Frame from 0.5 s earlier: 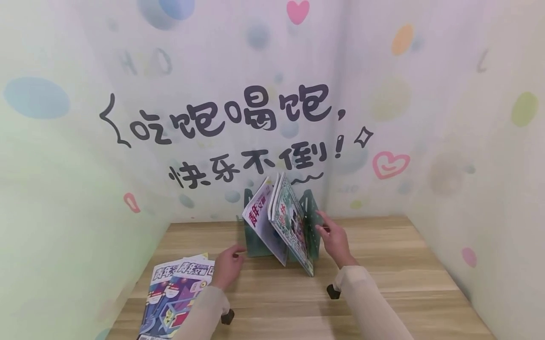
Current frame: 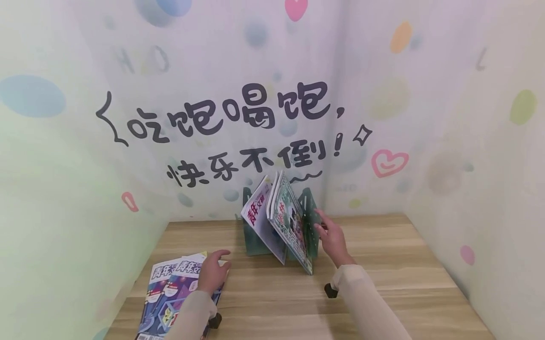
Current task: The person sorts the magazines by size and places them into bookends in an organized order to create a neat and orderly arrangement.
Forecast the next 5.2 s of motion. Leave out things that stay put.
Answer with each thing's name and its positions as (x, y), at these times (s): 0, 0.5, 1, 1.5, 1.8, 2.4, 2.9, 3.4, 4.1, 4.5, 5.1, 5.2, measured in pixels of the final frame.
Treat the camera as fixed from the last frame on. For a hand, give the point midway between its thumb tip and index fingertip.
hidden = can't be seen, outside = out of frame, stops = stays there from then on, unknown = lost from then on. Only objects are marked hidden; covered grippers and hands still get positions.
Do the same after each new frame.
left hand: (229, 257) (226, 261) (222, 265) (217, 268) (214, 269) (210, 271) (204, 272) (202, 272) (198, 271) stops

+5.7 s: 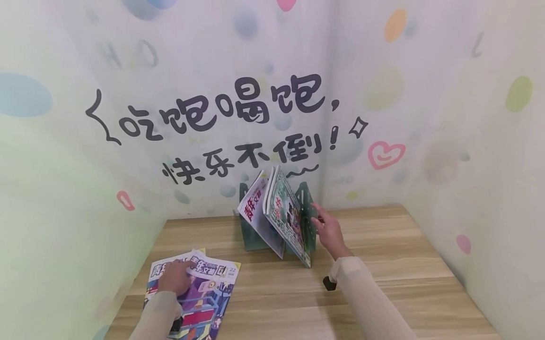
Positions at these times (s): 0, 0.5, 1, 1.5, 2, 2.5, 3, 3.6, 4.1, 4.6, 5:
purple illustrated magazine: (202, 298) (206, 300) (207, 300) (210, 297) (212, 295) (215, 294) (220, 294) (225, 292) (231, 286) (233, 280) (236, 269)
left hand: (192, 272) (193, 275) (193, 272) (193, 268) (198, 267) (203, 267) (209, 266) (213, 262) (215, 256) (216, 251) (216, 246)

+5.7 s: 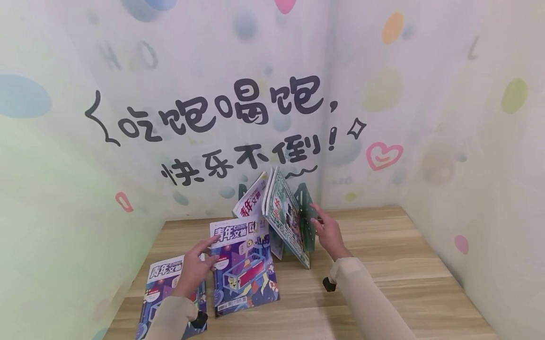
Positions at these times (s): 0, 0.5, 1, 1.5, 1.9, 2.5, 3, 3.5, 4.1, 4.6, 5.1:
purple illustrated magazine: (244, 263) (244, 258) (246, 253) (248, 252) (250, 252) (251, 243) (251, 236) (251, 229) (253, 226) (252, 223) (252, 221)
left hand: (219, 245) (219, 243) (219, 243) (220, 243) (222, 244) (226, 242) (228, 238) (232, 235) (237, 231) (235, 228) (235, 225)

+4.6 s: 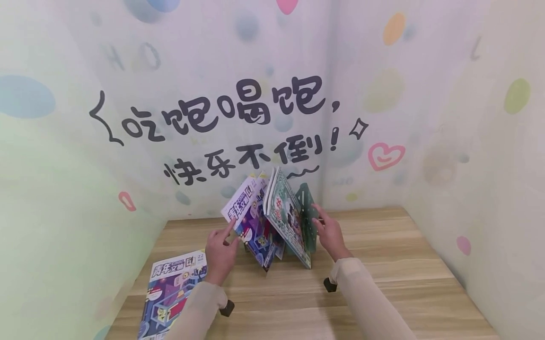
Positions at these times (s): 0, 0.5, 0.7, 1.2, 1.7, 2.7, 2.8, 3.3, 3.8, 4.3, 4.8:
purple illustrated magazine: (254, 223) (254, 220) (251, 216) (250, 211) (255, 212) (262, 217) (262, 218) (262, 218) stops
left hand: (236, 227) (237, 224) (235, 222) (234, 217) (241, 217) (249, 219) (250, 219) (252, 219) stops

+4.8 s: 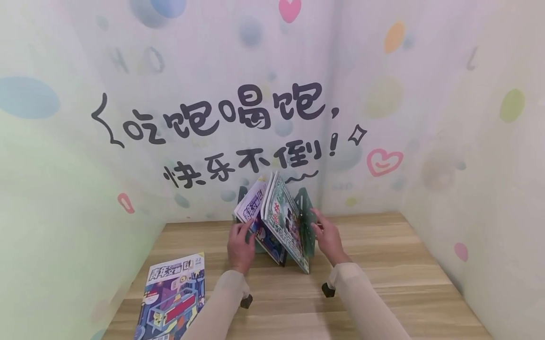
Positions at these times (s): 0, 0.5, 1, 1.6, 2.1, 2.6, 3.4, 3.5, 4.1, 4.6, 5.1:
left hand: (252, 226) (244, 231) (232, 234) (223, 239) (209, 242) (193, 250) (187, 263) (186, 264) (184, 271) (186, 276) (183, 280)

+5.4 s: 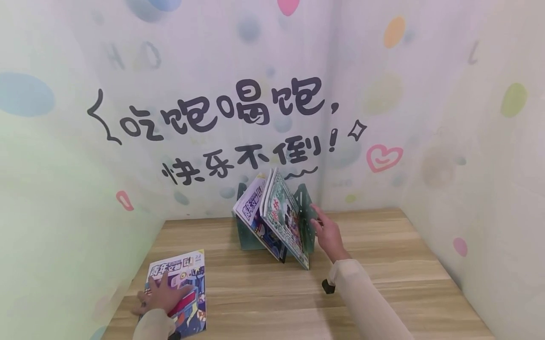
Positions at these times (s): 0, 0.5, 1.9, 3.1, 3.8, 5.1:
purple illustrated magazine: (173, 295) (173, 295) (183, 296) (201, 298) (210, 295) (218, 293)
left hand: (180, 278) (179, 277) (174, 277) (182, 278) (185, 277) (194, 270)

